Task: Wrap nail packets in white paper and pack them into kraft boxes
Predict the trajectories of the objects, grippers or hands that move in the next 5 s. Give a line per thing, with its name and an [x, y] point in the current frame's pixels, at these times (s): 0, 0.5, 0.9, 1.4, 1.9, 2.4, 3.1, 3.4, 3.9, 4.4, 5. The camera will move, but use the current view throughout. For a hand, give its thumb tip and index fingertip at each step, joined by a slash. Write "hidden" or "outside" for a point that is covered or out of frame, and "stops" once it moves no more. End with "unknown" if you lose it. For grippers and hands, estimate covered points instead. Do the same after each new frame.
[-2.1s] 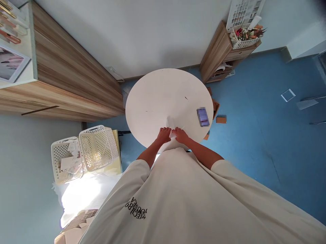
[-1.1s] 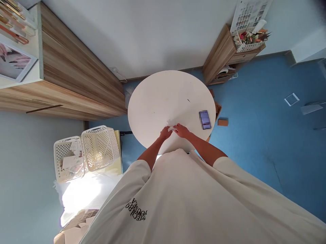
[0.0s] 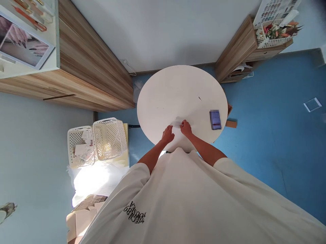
small white nail package: [178, 122] [164, 117] [153, 113] stops
clear hinged plastic case: hidden hidden hidden hidden hidden hidden hidden hidden [115, 140] [154, 136] [181, 128]
left hand: [172, 134]/[173, 126] [156, 139]/[158, 127] [156, 139]/[158, 127] [156, 138]/[158, 127] [160, 148]/[162, 141] [138, 147]/[141, 143] [122, 152]/[123, 149] [121, 150]/[124, 146] [116, 139]/[117, 135] [151, 134]/[153, 132] [178, 128]/[177, 123]
right hand: [182, 125]/[181, 125] [168, 120]/[168, 119] [158, 116]/[157, 115] [165, 122]/[165, 119] [175, 136]/[174, 134] [164, 143]/[162, 140] [143, 145]/[142, 143] [143, 145]/[142, 143] [142, 146]/[140, 144] [160, 138]/[160, 137] [186, 128]/[185, 127]

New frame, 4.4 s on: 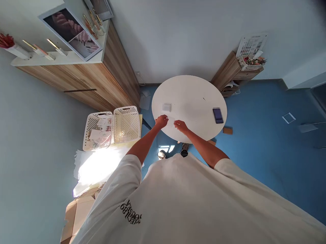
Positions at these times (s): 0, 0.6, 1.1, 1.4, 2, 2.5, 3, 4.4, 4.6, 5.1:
clear hinged plastic case: [170, 120] [186, 122] [188, 123] stops
left hand: [167, 119]/[168, 119] [188, 119]/[187, 116] [190, 118]/[191, 118] [190, 120]/[190, 119] [191, 121]/[189, 119] [190, 122]/[186, 119] [190, 127]/[186, 122] [172, 120]/[172, 117] [161, 120]/[161, 116] [123, 120]/[124, 116]
right hand: [174, 124]/[174, 124] [195, 119]/[194, 118] [196, 120]/[193, 119] [197, 119]/[193, 120] [197, 120]/[193, 120] [198, 121]/[193, 121] [198, 117]/[193, 115] [187, 115]/[182, 113] [178, 114]/[173, 113] [154, 117]/[150, 117]

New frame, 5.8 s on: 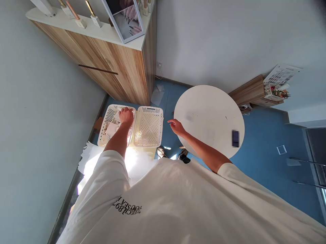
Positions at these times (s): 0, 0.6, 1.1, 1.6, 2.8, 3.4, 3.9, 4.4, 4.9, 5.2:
pale pink nail packet: hidden [126, 118] [167, 105] [229, 125] [236, 140] [228, 141] [228, 140] [229, 138] [229, 138] [225, 135]
left hand: [131, 113]/[133, 111] [129, 111]/[132, 110] [158, 100]/[160, 100] [205, 119]/[206, 120] [211, 138]/[209, 140] [206, 141]/[205, 142] [204, 139]/[205, 137] [208, 137]/[207, 131] [208, 134]/[207, 126] [208, 135]/[208, 129]
right hand: [171, 124]/[167, 123] [164, 122]/[160, 121] [172, 116]/[170, 115] [209, 121]/[208, 122] [217, 140]/[216, 137] [213, 141]/[211, 139] [216, 139]/[214, 137] [216, 137]/[213, 133] [217, 134]/[215, 129] [216, 135]/[215, 129]

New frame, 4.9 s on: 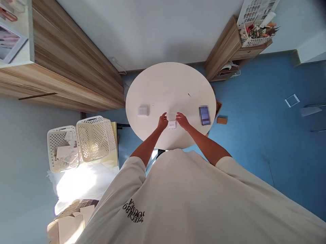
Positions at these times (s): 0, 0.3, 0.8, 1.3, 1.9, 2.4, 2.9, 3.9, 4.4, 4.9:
white wrapping paper sheet: [84, 181] [84, 181] [84, 181] [84, 181] [84, 181] [84, 181] [84, 181] [83, 184] [91, 184] [94, 181]
left hand: [167, 123]/[166, 113] [167, 124]/[168, 117] [167, 130]/[168, 122] [166, 133]/[171, 125] [168, 135]/[171, 126] [162, 137]/[163, 127] [141, 148]/[144, 141] [107, 172]/[113, 165] [114, 164]/[118, 162] [128, 156]/[133, 150]
right hand: [176, 120]/[176, 113] [175, 121]/[175, 113] [176, 128]/[175, 121] [177, 131]/[174, 124] [178, 132]/[173, 124] [178, 130]/[175, 121] [160, 135]/[155, 131] [140, 166]/[136, 163] [132, 167]/[130, 162] [136, 157]/[136, 157]

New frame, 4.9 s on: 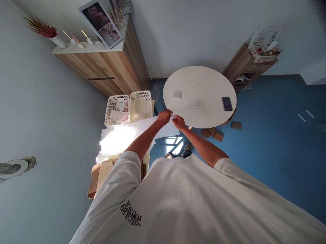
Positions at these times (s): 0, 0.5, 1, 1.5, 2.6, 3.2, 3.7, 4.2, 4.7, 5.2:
white wrapping paper sheet: [143, 129] [169, 118] [195, 107] [200, 92] [200, 94] [198, 95] [199, 95] [198, 95] [200, 92] [199, 91]
left hand: [169, 116]/[172, 114] [176, 110]/[177, 107] [188, 102]/[189, 100] [201, 97]/[206, 94] [195, 110]/[195, 104] [193, 108]/[193, 101] [198, 113]/[199, 107] [199, 114]/[199, 107] [197, 109]/[198, 106] [201, 112]/[201, 108]
right hand: [174, 120]/[173, 120] [196, 107]/[196, 108] [209, 104]/[209, 100] [211, 106]/[209, 104] [210, 114]/[208, 110] [202, 117]/[200, 113] [209, 120]/[205, 117] [208, 118]/[205, 119] [207, 114]/[205, 115] [205, 108]/[203, 107]

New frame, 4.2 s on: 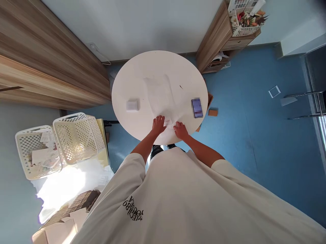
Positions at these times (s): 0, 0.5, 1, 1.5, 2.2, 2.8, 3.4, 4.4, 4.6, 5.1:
white wrapping paper sheet: [162, 103] [162, 100] [161, 99] [161, 99] [161, 98] [162, 99] [166, 106] [165, 105] [164, 106] [161, 111]
left hand: [165, 126]/[165, 118] [162, 123]/[164, 116] [167, 126]/[167, 120] [163, 120]/[163, 120] [164, 126]/[166, 121] [163, 124]/[166, 119] [163, 125]/[164, 123] [164, 129]/[166, 119] [163, 129]/[166, 120] [164, 128]/[163, 127]
right hand: [177, 131]/[175, 130] [175, 127]/[173, 126] [172, 118]/[171, 116] [171, 124]/[169, 122] [173, 124]/[168, 120] [171, 123]/[167, 120] [171, 125]/[167, 123] [170, 127]/[168, 119] [171, 128]/[168, 120] [170, 127]/[168, 125]

